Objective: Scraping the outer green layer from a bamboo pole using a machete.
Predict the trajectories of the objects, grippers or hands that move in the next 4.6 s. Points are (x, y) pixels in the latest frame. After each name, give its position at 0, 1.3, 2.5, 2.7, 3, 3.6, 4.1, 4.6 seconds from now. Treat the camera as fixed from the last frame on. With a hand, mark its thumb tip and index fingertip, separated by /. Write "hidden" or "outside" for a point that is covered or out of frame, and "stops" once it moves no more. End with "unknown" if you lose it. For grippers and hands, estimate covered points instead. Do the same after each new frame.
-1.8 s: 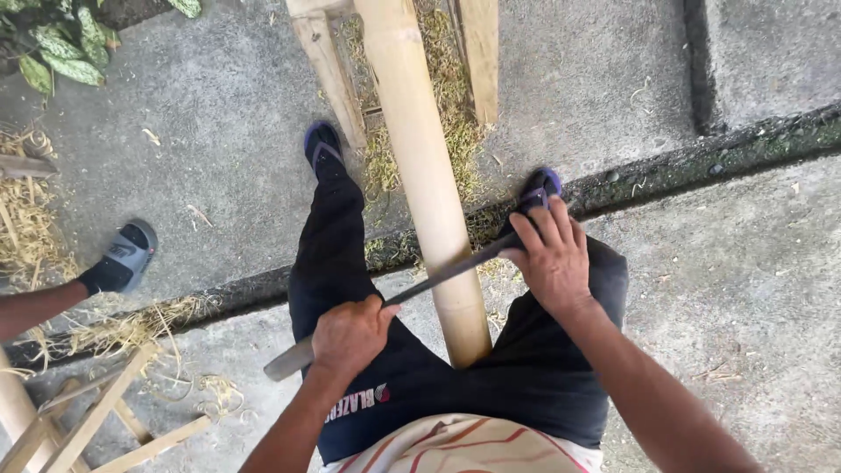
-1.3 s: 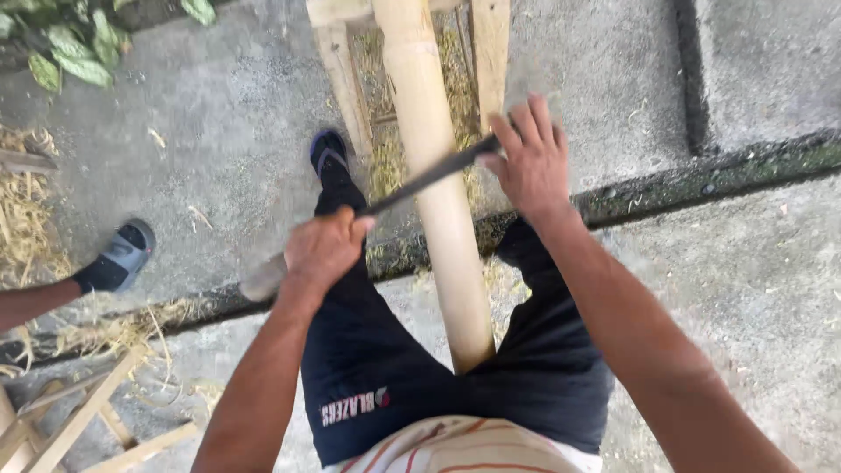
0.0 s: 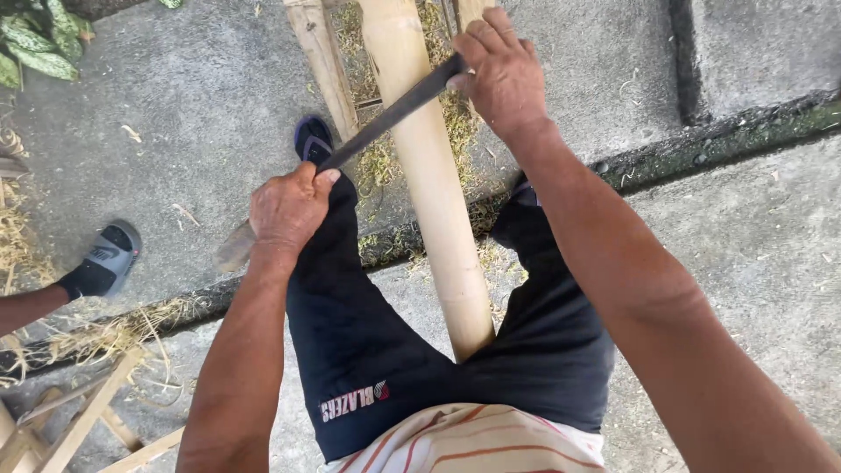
machete with wooden handle: (361, 141) (369, 224) (348, 124) (347, 94) (349, 109) (365, 123) (362, 136) (369, 122)
left hand: (334, 173)/(312, 186) (340, 249)/(303, 256) (312, 138)/(285, 123) (310, 89)/(290, 117) (312, 125)/(295, 128) (326, 129)/(300, 156) (329, 139)/(304, 156) (332, 139)/(311, 150)
right hand: (445, 87)/(453, 51) (499, 180)/(508, 169) (492, 63)/(511, 26) (490, 66)/(510, 31) (495, 58)/(515, 24) (485, 65)/(511, 21) (479, 73)/(503, 20) (467, 69)/(499, 16)

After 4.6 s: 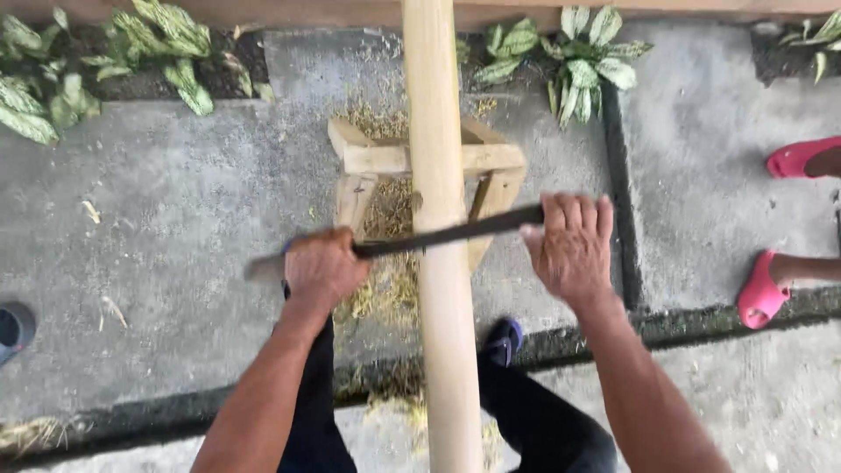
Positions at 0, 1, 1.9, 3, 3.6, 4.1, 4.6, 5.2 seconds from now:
machete with wooden handle: (418, 242) (418, 220) (414, 239) (409, 223) (263, 402) (313, 357) (415, 428) (259, 464)
long bamboo pole: (442, 221) (442, 221) (442, 221) (442, 221) (469, 231) (496, 298) stops
left hand: (369, 248)/(344, 254) (374, 239)/(362, 238) (364, 248)/(336, 251) (383, 208)/(367, 216) (266, 453)/(263, 450) (314, 453)/(321, 431) outside (280, 464)/(287, 471)
right hand: (524, 221)/(548, 188) (492, 190)/(526, 151) (520, 220)/(544, 191) (510, 231)/(516, 209) (425, 348)/(443, 337) (408, 455)/(401, 422) (400, 470)/(387, 458) (529, 295)/(522, 281)

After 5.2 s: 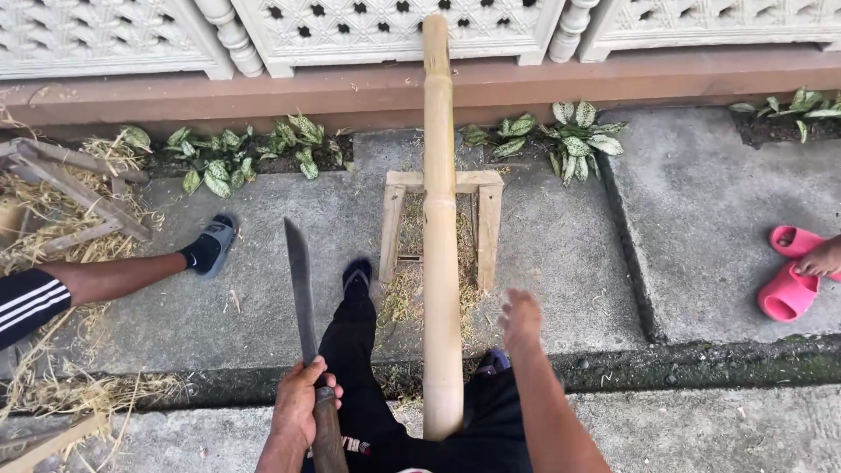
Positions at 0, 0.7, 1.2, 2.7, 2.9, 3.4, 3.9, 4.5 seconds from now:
machete with wooden handle: (310, 352) (318, 381) (317, 359) (323, 352) (322, 355) (317, 364) (316, 363) (322, 312)
long bamboo pole: (440, 223) (456, 225) (465, 222) (438, 235) (441, 246) (448, 265) (447, 272) (448, 264)
left hand: (322, 356)/(325, 366) (328, 387)/(331, 391) (318, 375)/(328, 373) (322, 352)/(332, 354) (323, 352)/(331, 353) (320, 364)/(325, 365) (319, 364)/(325, 364) (330, 331)/(335, 327)
right hand: (514, 291)/(511, 285) (438, 361)/(451, 336) (453, 361)/(455, 348) (421, 332)/(458, 311) (425, 371)/(467, 347) (434, 379)/(474, 348) (441, 393)/(472, 351) (449, 372)/(463, 361)

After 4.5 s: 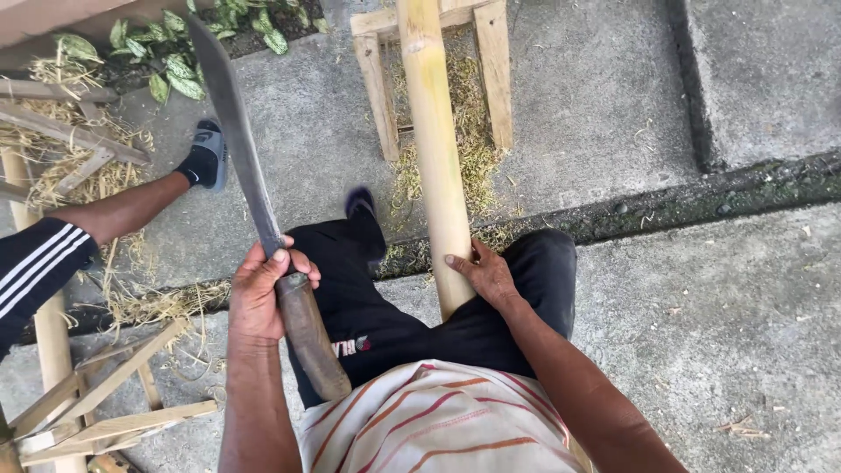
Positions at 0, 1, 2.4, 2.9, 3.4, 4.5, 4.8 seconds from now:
machete with wooden handle: (265, 230) (364, 135) (372, 104) (361, 122) (353, 118) (384, 207) (386, 281)
long bamboo pole: (432, 125) (433, 152) stops
left hand: (281, 251)/(290, 243) (357, 139)/(343, 153) (361, 109)/(352, 133) (348, 121)/(338, 138) (343, 131)/(333, 149) (373, 220)/(353, 228) (378, 289)/(355, 298)
right hand: (445, 259)/(464, 240) (465, 98)/(465, 62) (455, 67)/(467, 36) (445, 78)/(455, 56) (428, 81)/(439, 51) (471, 185)/(479, 152) (471, 259)/(481, 227)

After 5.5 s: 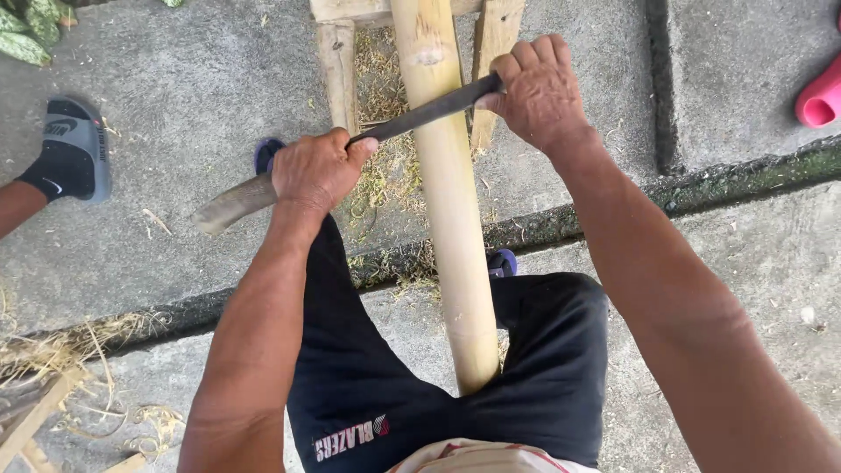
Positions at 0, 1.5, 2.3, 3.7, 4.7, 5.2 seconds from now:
machete with wooden handle: (374, 134) (386, 280) (340, 93) (385, 222) (386, 210) (365, 128)
left hand: (374, 141)/(346, 153) (385, 286)/(357, 299) (340, 98)/(318, 115) (377, 227)/(352, 244) (390, 211)/(361, 231) (364, 139)/(343, 159)
right hand: (478, 108)/(501, 72) (484, 264)/(500, 227) (454, 56)/(474, 6) (483, 194)/(496, 154) (489, 173)/(503, 135) (470, 101)/(487, 52)

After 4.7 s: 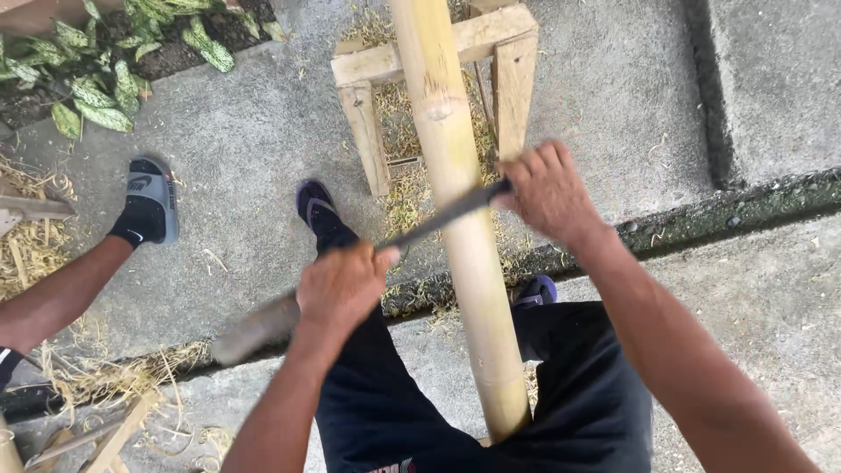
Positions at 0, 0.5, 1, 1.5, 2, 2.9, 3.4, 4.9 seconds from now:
machete with wooden handle: (392, 246) (369, 170) (386, 226) (381, 203) (372, 149) (397, 301) (381, 205) (405, 352)
left hand: (394, 247)/(368, 267) (367, 181)/(349, 200) (375, 235)/(355, 255) (375, 212)/(355, 234) (365, 161)/(350, 179) (391, 306)/(368, 320) (371, 218)/(352, 237) (395, 360)/(370, 364)
right hand: (491, 204)/(503, 166) (467, 138)/(480, 92) (478, 192)/(481, 151) (480, 167)/(479, 125) (471, 111)/(477, 70) (487, 292)/(496, 250) (443, 179)/(461, 141) (488, 352)/(495, 314)

